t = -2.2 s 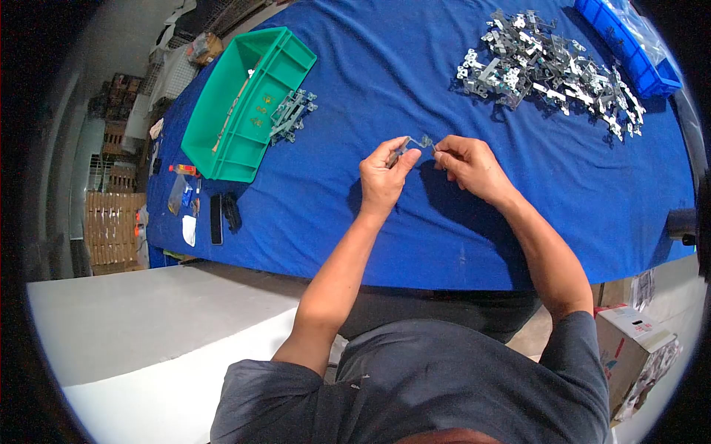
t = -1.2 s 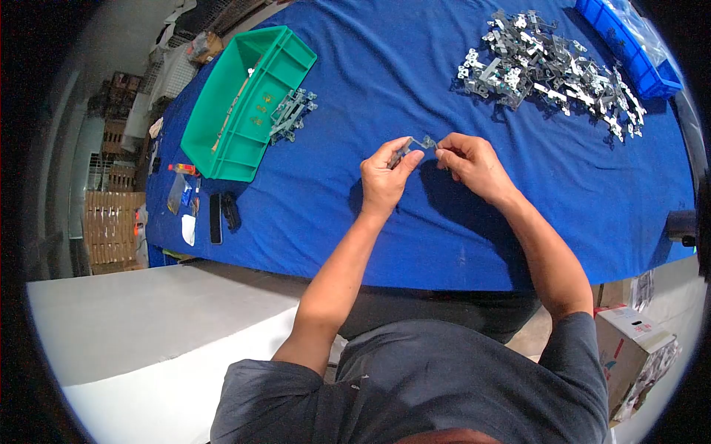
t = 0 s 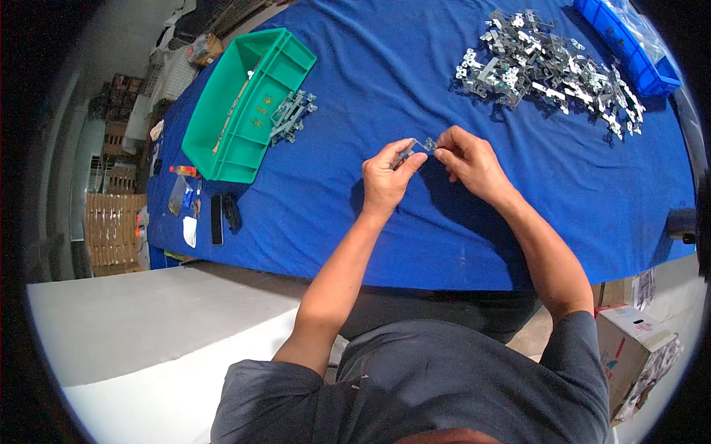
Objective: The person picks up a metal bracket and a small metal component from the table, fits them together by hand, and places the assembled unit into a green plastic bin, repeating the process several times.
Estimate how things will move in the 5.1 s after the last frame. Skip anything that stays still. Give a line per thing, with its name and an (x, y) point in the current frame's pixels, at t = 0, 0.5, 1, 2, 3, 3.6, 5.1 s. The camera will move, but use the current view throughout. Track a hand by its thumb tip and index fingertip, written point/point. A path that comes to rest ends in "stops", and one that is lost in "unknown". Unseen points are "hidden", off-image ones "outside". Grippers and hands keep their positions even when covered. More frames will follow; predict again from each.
bent grey metal bracket: (408, 150) (401, 150) (407, 149) (408, 151) (415, 156) (411, 139) (390, 139)
left hand: (423, 157)/(413, 145) (418, 152)/(409, 141) (422, 156)/(413, 144) (420, 156)/(412, 144) (416, 161)/(416, 139) (413, 119)/(416, 118) (205, 221)/(196, 218)
right hand: (438, 151)/(438, 150) (444, 141)/(443, 145) (438, 150)/(441, 151) (436, 149)/(437, 146) (435, 159)/(437, 154) (437, 144)/(437, 148) (427, 100)/(426, 105)

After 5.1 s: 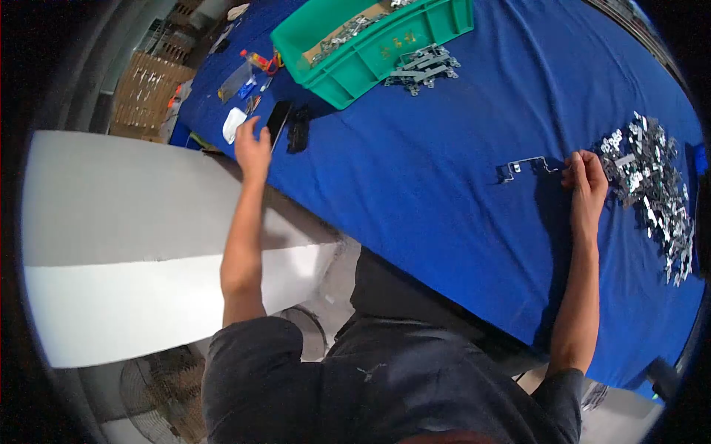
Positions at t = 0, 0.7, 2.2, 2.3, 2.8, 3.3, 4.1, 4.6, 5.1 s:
bent grey metal bracket: (527, 162) (527, 162) (525, 155) (528, 157) (545, 146) (543, 154) stops
left hand: (266, 126)/(257, 118) (276, 122)/(259, 112) (532, 141)/(535, 136) (532, 141)/(535, 137) (539, 139)/(542, 136) (551, 158)/(548, 149) (548, 148)/(548, 145) (549, 165)/(550, 152) (549, 159)/(548, 148)
right hand: (577, 154)/(571, 156) (579, 156)/(574, 160) (567, 160)/(560, 158) (564, 159)/(557, 160) (558, 163)/(552, 162) (563, 163)/(556, 157) (557, 161)/(551, 160) (562, 163)/(553, 149) (559, 163)/(554, 160)

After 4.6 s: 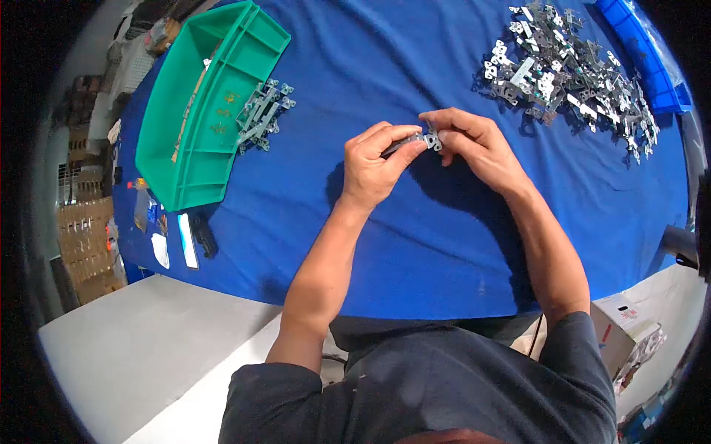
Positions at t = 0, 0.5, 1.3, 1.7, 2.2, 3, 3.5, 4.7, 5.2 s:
bent grey metal bracket: (409, 141) (406, 136) (425, 144) (408, 131) (423, 141) (418, 137) (418, 135) (410, 138) (410, 139)
left hand: (424, 145)/(418, 129) (419, 140)/(412, 128) (432, 154)/(423, 147) (415, 138)/(408, 132) (430, 149)/(421, 141) (423, 141)/(415, 134) stops
right hand: (439, 131)/(422, 121) (437, 132)/(431, 131) (444, 120)/(438, 126) (444, 126)/(436, 123) (445, 124)/(437, 123) (447, 127)/(439, 125) (451, 130)/(443, 126) (438, 133)/(433, 130) (439, 133)/(432, 130)

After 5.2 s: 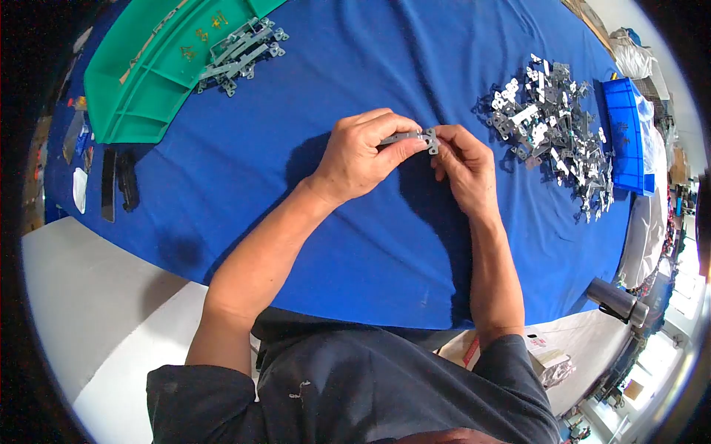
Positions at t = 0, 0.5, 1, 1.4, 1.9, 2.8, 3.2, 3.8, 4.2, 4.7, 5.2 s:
bent grey metal bracket: (405, 137) (415, 147) (409, 138) (414, 149) (409, 135) (408, 136) (414, 151) (408, 138) (411, 143) (405, 129) (412, 143)
right hand: (435, 141)/(427, 135) (452, 128)/(442, 128) (437, 138)/(428, 134) (450, 130)/(440, 124) (433, 141)/(424, 136) (434, 139)/(425, 134) (448, 130)/(438, 126) (436, 135)/(426, 128) (449, 128)/(438, 119) (435, 137)/(427, 132) (440, 133)/(427, 121)

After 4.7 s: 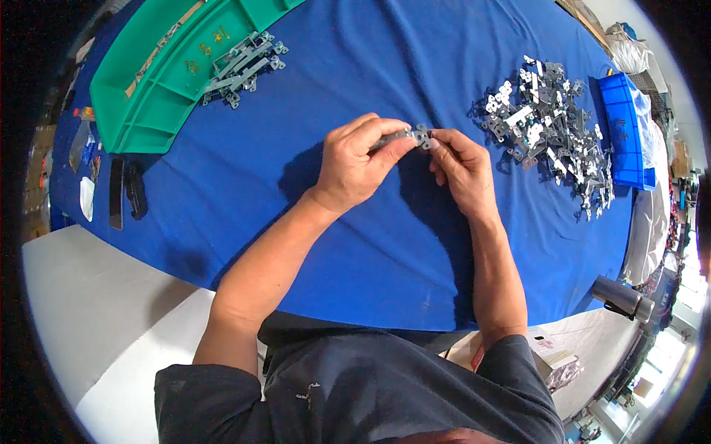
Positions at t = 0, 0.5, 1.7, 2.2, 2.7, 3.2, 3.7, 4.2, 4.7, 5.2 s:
bent grey metal bracket: (400, 135) (408, 148) (402, 141) (406, 148) (400, 137) (409, 146) (402, 137) (409, 151) (393, 128) (393, 129)
left hand: (412, 139)/(403, 132) (419, 154)/(413, 143) (415, 144)/(407, 136) (419, 153)/(411, 144) (412, 143)/(405, 132) (418, 153)/(414, 142) (414, 142)/(406, 134) (418, 156)/(413, 146) (403, 129)/(396, 122) (403, 131)/(397, 127)

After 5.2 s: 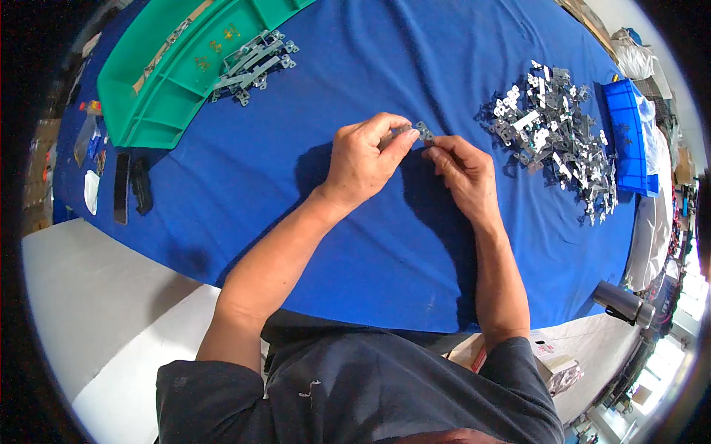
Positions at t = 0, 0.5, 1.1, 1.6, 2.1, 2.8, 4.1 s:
bent grey metal bracket: (403, 131) (408, 139) (403, 133) (410, 145) (405, 134) (402, 129) (410, 145)
left hand: (413, 133)/(407, 129) (415, 139)/(408, 132) (413, 133)/(405, 130) (420, 148)/(414, 141) (415, 136)/(406, 132) (412, 132)/(404, 129) (420, 147)/(413, 140)

